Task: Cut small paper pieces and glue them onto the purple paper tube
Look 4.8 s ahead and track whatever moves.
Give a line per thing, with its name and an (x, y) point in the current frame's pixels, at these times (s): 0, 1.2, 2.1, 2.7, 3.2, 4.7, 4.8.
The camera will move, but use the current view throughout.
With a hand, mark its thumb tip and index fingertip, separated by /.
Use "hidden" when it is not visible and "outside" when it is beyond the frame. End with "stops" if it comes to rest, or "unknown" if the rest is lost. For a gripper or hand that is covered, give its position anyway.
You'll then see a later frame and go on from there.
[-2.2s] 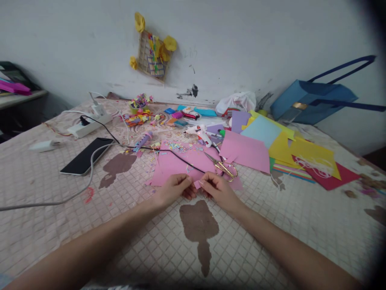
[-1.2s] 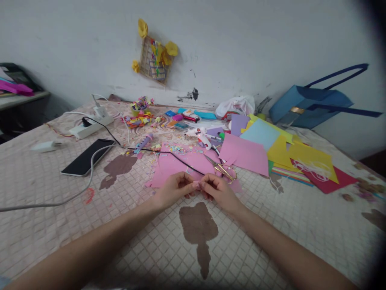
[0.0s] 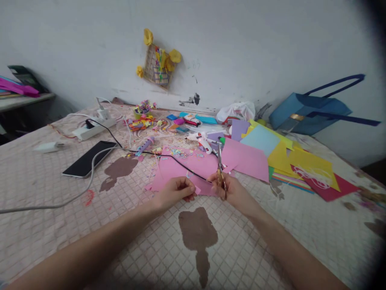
gold-handled scissors: (220, 174) (208, 194) stops
small pink paper piece: (197, 191) (187, 174) (185, 170) stops
left hand: (198, 188)/(194, 192) (187, 173)/(185, 177) (183, 170)/(183, 172) stops
right hand: (210, 185)/(211, 181) (211, 187)/(203, 207) (214, 186)/(204, 213) stops

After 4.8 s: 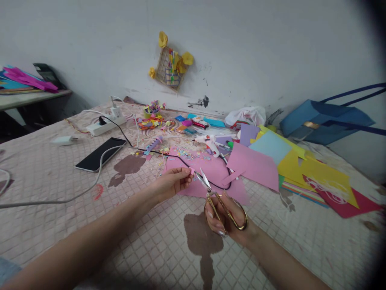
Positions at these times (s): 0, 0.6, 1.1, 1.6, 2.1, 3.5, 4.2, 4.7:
gold-handled scissors: (215, 198) (215, 198) (215, 201) (214, 202) (214, 203) (221, 178) (229, 180) (229, 180)
small pink paper piece: (192, 172) (192, 172) (195, 180) (196, 180) (195, 181) (198, 185) (204, 193) (205, 193)
left hand: (191, 172)/(191, 174) (192, 172)/(191, 175) (194, 178)/(192, 182) (195, 182)/(192, 184) (195, 181)/(192, 184) (200, 184)/(197, 189) (206, 193)/(203, 198) (206, 196)/(204, 195)
right hand: (222, 190)/(212, 217) (223, 189)/(212, 216) (220, 190)/(213, 219) (218, 193)/(214, 219) (216, 196)/(214, 219) (216, 184)/(220, 189) (205, 192)/(208, 195) (209, 194)/(207, 193)

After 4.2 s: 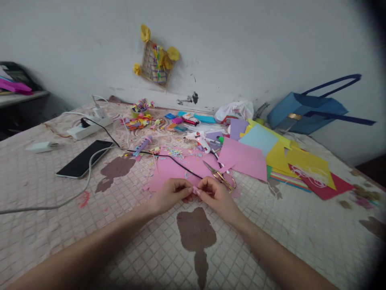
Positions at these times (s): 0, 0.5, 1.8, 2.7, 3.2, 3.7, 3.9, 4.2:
left hand: (197, 189)/(195, 195) (197, 192)/(196, 191) (195, 189)/(193, 187) (198, 192)/(195, 193) (198, 192)/(193, 188) stops

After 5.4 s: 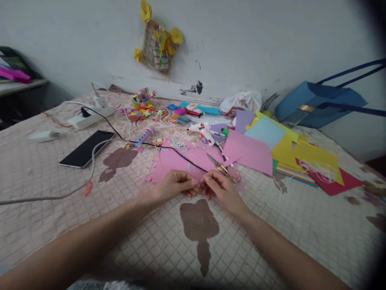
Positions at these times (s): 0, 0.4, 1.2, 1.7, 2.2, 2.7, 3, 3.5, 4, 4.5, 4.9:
left hand: (201, 184)/(198, 188) (202, 185)/(195, 189) (188, 173)/(185, 172) (199, 187)/(192, 187) (197, 183)/(194, 185) (187, 162)/(182, 178) (192, 169)/(190, 178) (195, 179)/(194, 179) (197, 181)/(196, 183) (197, 187)/(201, 184) (196, 184)/(199, 186)
right hand: (204, 177)/(203, 184) (201, 181)/(201, 186) (202, 181)/(202, 185) (199, 185)/(196, 189) (207, 177)/(206, 183) (207, 182)/(202, 180) (208, 181)/(203, 182) (208, 178)/(203, 181) (203, 177)/(200, 184) (202, 180)/(206, 185) (204, 179)/(205, 186)

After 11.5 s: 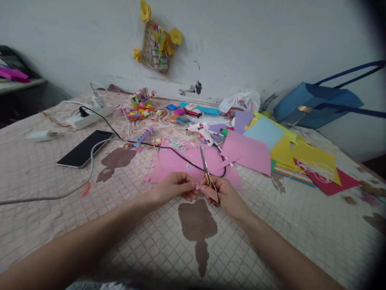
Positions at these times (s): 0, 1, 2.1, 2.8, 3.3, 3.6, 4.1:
gold-handled scissors: (208, 177) (207, 188) (203, 190) (204, 190) (204, 191) (207, 187) (208, 177)
small pink paper piece: (198, 187) (191, 173) (188, 168) (188, 168) (187, 167) (188, 167) (197, 184)
left hand: (201, 185)/(196, 189) (192, 172)/(189, 175) (189, 167)/(186, 171) (189, 167)/(186, 171) (189, 168)/(186, 171) (188, 168)/(186, 170) (201, 184)/(197, 188)
right hand: (199, 188)/(202, 190) (202, 187)/(206, 200) (198, 192)/(207, 204) (197, 192)/(206, 204) (198, 192)/(206, 204) (200, 187)/(207, 198) (200, 187)/(203, 191)

